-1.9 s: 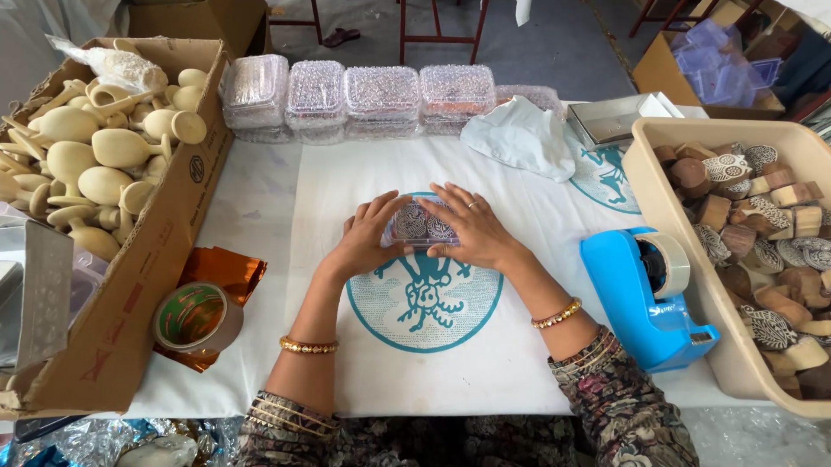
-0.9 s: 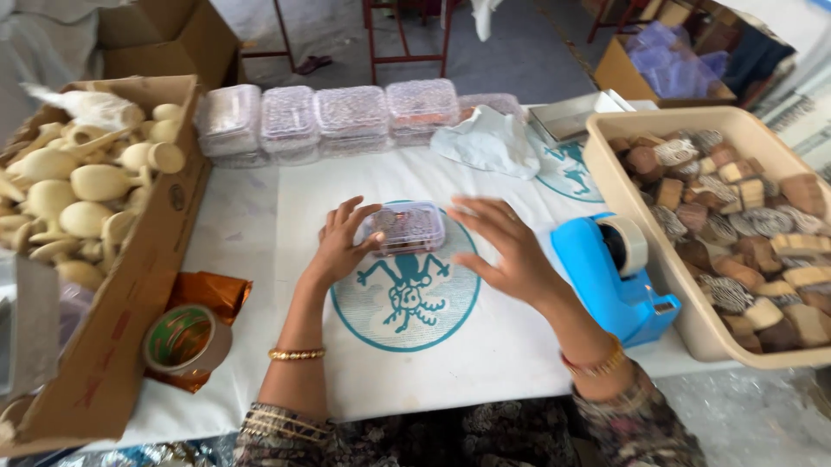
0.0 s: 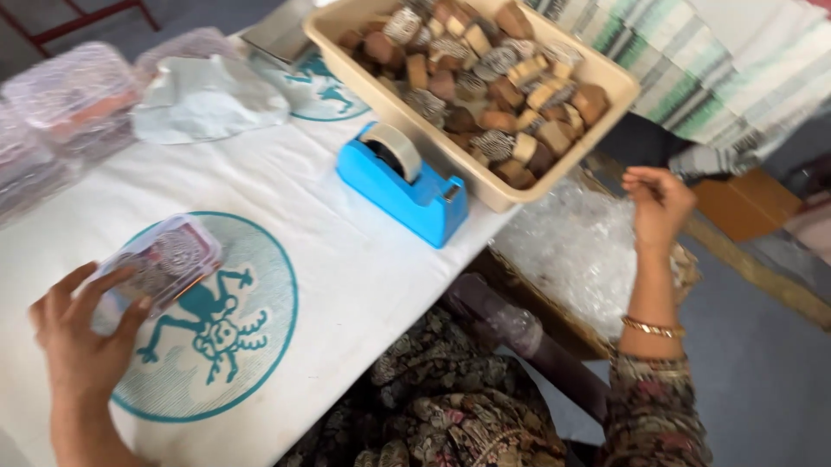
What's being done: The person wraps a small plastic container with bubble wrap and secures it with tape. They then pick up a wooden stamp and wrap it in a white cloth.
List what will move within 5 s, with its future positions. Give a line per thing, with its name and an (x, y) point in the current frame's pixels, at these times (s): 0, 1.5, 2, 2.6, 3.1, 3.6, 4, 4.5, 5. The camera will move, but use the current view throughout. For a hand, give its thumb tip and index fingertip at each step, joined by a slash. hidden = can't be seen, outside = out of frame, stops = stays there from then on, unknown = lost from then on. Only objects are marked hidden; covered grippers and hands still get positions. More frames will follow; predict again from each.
small clear lilac plastic container of wooden stamps: (162, 266) (147, 252) stops
clear bubble wrap sheet: (591, 231) (587, 216) (584, 208) (506, 239) (206, 403) outside (14, 307) (14, 332) outside
right hand: (633, 179)/(633, 168) (600, 224)/(604, 221) (591, 246)/(587, 243) (518, 259)/(511, 229) (589, 166)/(630, 133) (94, 333)/outside (75, 257)/(43, 223) (93, 312)/(50, 269) (126, 274)/(56, 238)

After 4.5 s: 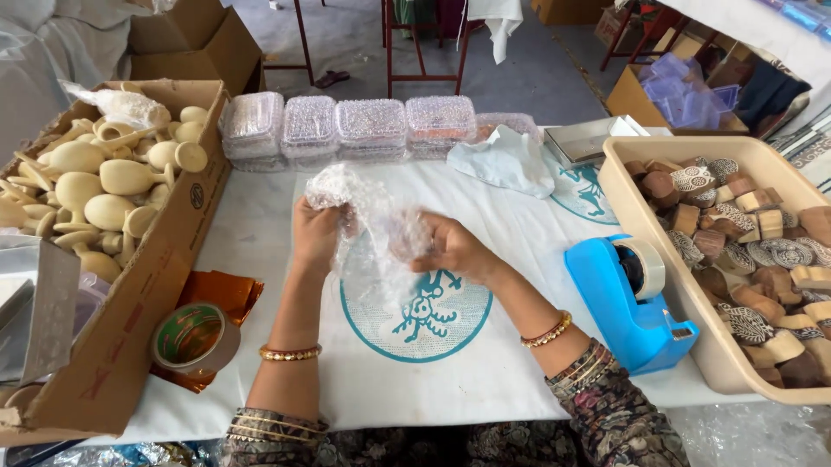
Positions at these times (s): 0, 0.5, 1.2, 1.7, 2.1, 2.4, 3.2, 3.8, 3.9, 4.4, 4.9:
clear bubble wrap sheet: (374, 236) (372, 221) (401, 241) (405, 238) (418, 247) (419, 257) (420, 270) (415, 276) (416, 278) (408, 284) (395, 294)
left hand: (342, 198)/(346, 190) (307, 190)/(311, 187) (397, 218)/(389, 218) (380, 200)/(379, 208) (424, 233)/(418, 215) (427, 241)/(421, 211) (433, 261)/(432, 215) (415, 270)/(429, 213) (415, 264)/(428, 211) (414, 265)/(421, 236) (420, 274)/(426, 229)
right hand: (422, 252)/(412, 215) (458, 242)/(436, 201) (426, 242)/(426, 213) (445, 226)/(445, 221) (433, 226)/(431, 211) (442, 223)/(437, 208) (445, 221)/(448, 223) (528, 174)/(534, 177) (502, 195)/(509, 196) (403, 230)/(403, 232) (392, 272)/(385, 277)

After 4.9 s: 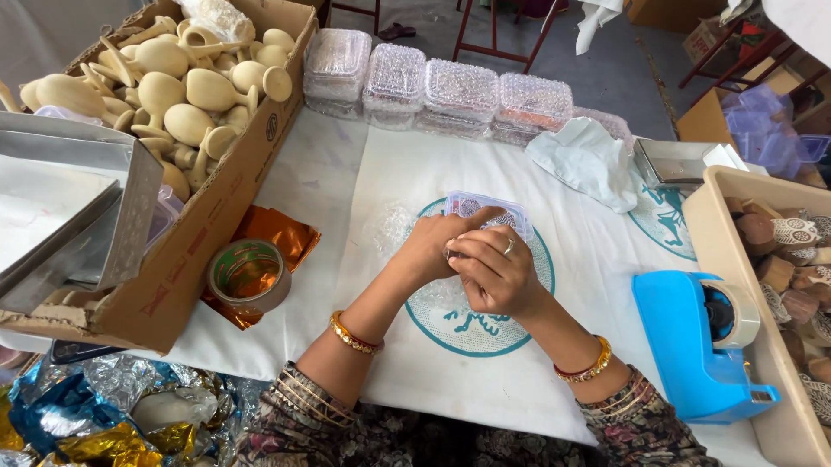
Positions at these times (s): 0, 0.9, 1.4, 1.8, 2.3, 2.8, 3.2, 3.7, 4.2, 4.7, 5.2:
clear bubble wrap sheet: (448, 279) (461, 272) (471, 268) (477, 271) (468, 267) (462, 280) (453, 288) (459, 270) (442, 228) (465, 246) (456, 238)
left hand: (479, 264)/(495, 220) (467, 253)/(490, 217) (486, 225)/(493, 194) (503, 216)/(490, 205) (480, 200)/(472, 203) (472, 241)/(473, 227) (478, 244)/(479, 230) (458, 182)/(459, 172) (370, 133)/(369, 131) (481, 234)/(495, 221) (459, 192)/(459, 183)
right hand: (464, 257)/(457, 261) (491, 206)/(496, 208) (515, 189)/(517, 188) (500, 198)/(503, 196) (514, 190)/(518, 180) (464, 216)/(452, 208) (454, 272)/(431, 267) (465, 275)/(488, 196) (471, 256)/(466, 233) (495, 245)/(499, 205) (487, 255)/(493, 208)

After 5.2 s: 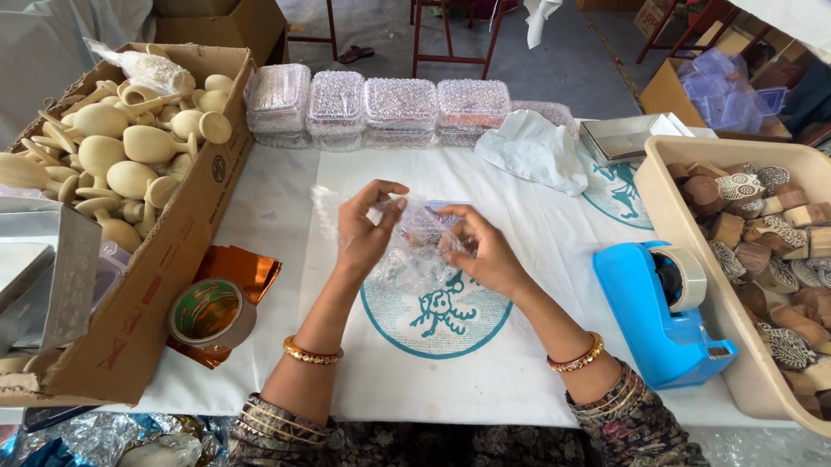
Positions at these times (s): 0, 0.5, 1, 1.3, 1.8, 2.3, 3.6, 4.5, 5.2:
clear bubble wrap sheet: (409, 246) (429, 260) (427, 263) (424, 267) (419, 277) (402, 281) (419, 283) (434, 294) (402, 269)
left hand: (403, 202)/(401, 194) (431, 233)/(438, 195) (438, 245)/(443, 191) (439, 241)/(440, 191) (450, 259)/(455, 198) (429, 273)/(443, 256) (447, 243)/(444, 237) (447, 265)/(455, 259) (421, 237)/(424, 229)
right hand: (442, 257)/(441, 211) (459, 238)/(453, 225) (449, 239)/(450, 224) (447, 243)/(449, 229) (473, 216)/(476, 214) (470, 220)/(472, 218) (457, 241)/(455, 222) (449, 260)/(443, 248) (404, 263)/(422, 189)

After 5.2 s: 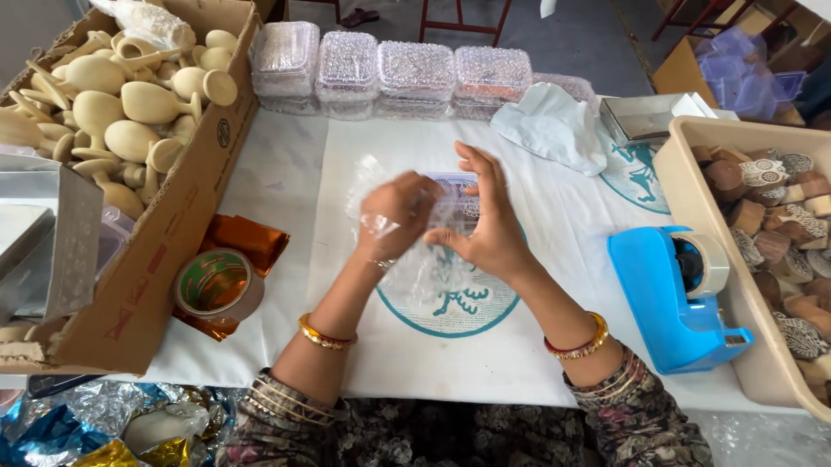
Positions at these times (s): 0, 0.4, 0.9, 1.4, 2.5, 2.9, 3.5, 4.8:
clear bubble wrap sheet: (415, 246) (417, 217) (433, 233) (441, 235) (434, 242) (428, 255) (429, 251) (457, 270)
left hand: (436, 214)/(440, 206) (376, 153)/(374, 159) (459, 232)/(455, 197) (419, 187)/(413, 190) (450, 217)/(440, 224) (445, 229)/(440, 219) (450, 223)/(442, 209) (435, 242)/(458, 217)
right hand: (420, 241)/(444, 163) (472, 248)/(463, 235) (451, 238)/(460, 211) (478, 204)/(483, 205) (510, 185)/(513, 186) (444, 249)/(449, 247) (452, 234)/(466, 163) (461, 248)/(456, 229)

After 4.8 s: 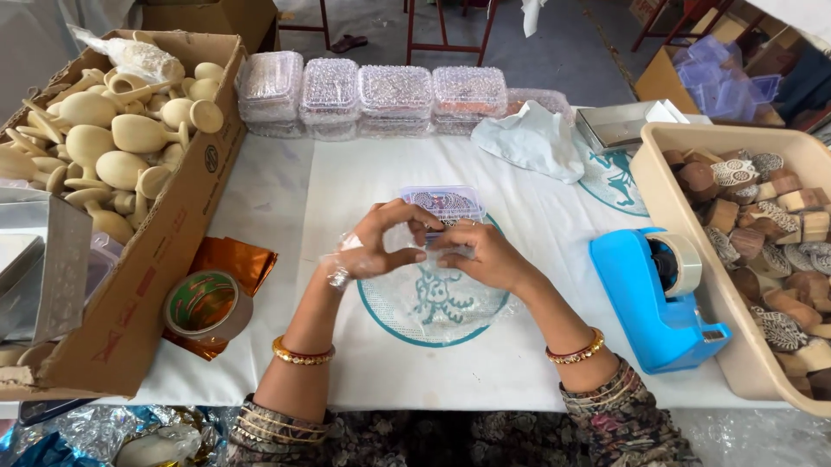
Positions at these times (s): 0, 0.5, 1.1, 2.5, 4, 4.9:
clear bubble wrap sheet: (439, 279) (435, 281) (430, 270) (435, 247) (438, 258) (449, 259)
left hand: (416, 252)/(436, 227) (401, 258)/(399, 239) (383, 222)/(387, 196) (412, 231)/(403, 174) (427, 223)/(423, 210) (422, 226)/(422, 227)
right hand: (442, 257)/(436, 239) (448, 252)/(453, 223) (469, 221)/(469, 216) (430, 225)/(413, 219) (429, 209)/(434, 204) (536, 159)/(535, 166)

